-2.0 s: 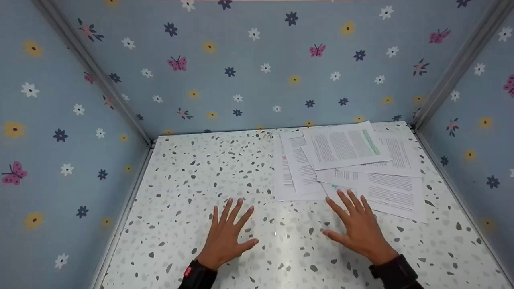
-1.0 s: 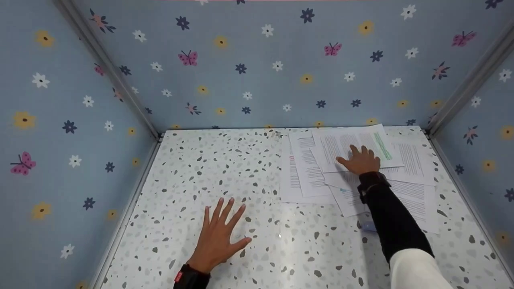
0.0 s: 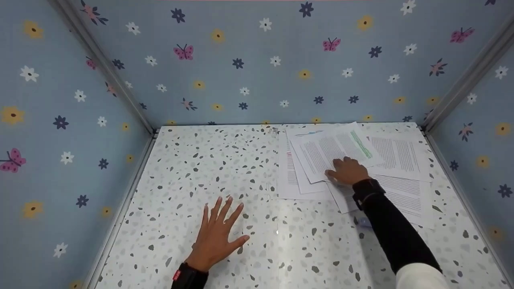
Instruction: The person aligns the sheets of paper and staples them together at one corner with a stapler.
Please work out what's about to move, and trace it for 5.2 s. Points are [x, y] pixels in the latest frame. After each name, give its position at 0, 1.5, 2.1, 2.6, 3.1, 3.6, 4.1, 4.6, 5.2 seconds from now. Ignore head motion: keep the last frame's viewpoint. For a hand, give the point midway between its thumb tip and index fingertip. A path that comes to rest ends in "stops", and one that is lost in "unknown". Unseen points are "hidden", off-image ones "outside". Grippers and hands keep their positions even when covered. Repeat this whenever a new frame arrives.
printed sheet with green highlight: [337, 153] [315, 174] [318, 177] [319, 178] [318, 177] [318, 177] [319, 178] [318, 176] [314, 170]
left hand: [239, 217] [242, 214] [248, 209] [267, 154] [277, 163] [277, 162] [280, 159] stops
right hand: [325, 164] [311, 187] [314, 188] [343, 154] [342, 165] [341, 165] [340, 164] [339, 165] [336, 158]

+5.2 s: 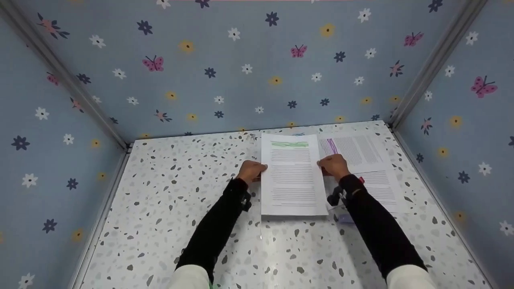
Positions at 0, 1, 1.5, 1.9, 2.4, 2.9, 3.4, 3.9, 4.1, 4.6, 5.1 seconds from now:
printed sheet with green highlight: [292, 173] [264, 210] [259, 209] [249, 212] [247, 215] stops
left hand: [262, 164] [229, 203] [224, 204] [215, 206] [212, 210] [210, 211] [210, 211] [210, 211] [210, 210] [210, 210] [214, 186]
right hand: [313, 159] [288, 192] [283, 195] [273, 195] [271, 199] [272, 199] [272, 199] [272, 199] [273, 199] [272, 193] [325, 140]

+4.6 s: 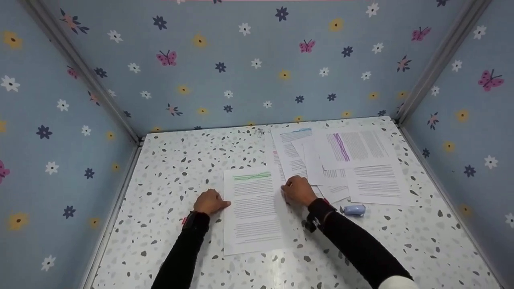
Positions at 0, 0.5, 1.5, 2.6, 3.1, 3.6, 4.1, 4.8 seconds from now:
printed sheet with purple highlight: [355, 147] [353, 146] [348, 148] [326, 153] [319, 158] [320, 161] [318, 164] [319, 166]
printed sheet with blue highlight: [368, 181] [368, 181] [368, 181] [365, 163] [361, 160] stops
left hand: [220, 200] [224, 177] [235, 184] [235, 186] [236, 186] [247, 182] [257, 180] [287, 152]
right hand: [279, 185] [332, 134] [335, 155] [319, 157] [316, 166] [319, 170] [321, 173] [326, 143]

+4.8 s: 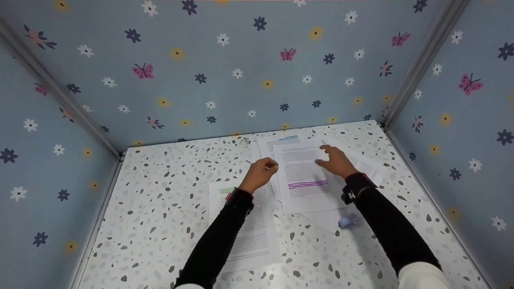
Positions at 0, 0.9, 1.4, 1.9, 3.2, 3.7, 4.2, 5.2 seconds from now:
printed sheet with purple highlight: [306, 175] [306, 175] [304, 172] [305, 177] [265, 195] [245, 212] [240, 220] [241, 222]
left hand: [271, 164] [267, 160] [271, 157] [277, 173] [233, 187] [212, 203] [208, 213] [205, 217]
right hand: [312, 152] [323, 159] [321, 156] [317, 166] [279, 180] [263, 196] [260, 205] [261, 207]

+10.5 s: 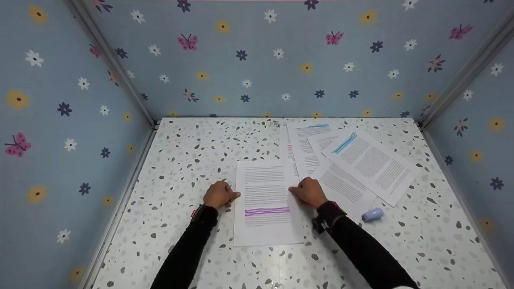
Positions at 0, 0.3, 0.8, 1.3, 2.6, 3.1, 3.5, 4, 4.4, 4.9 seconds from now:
printed sheet with blue highlight: [371, 164] [371, 164] [372, 164] [371, 164] [348, 162] [338, 166] [331, 167] stops
left hand: [230, 192] [229, 181] [239, 172] [239, 172] [237, 177] [239, 177] [248, 172] [290, 145] [295, 152] [296, 154]
right hand: [288, 189] [307, 164] [362, 150] [363, 159] [344, 160] [331, 166] [330, 164] [355, 144] [359, 154] [357, 155]

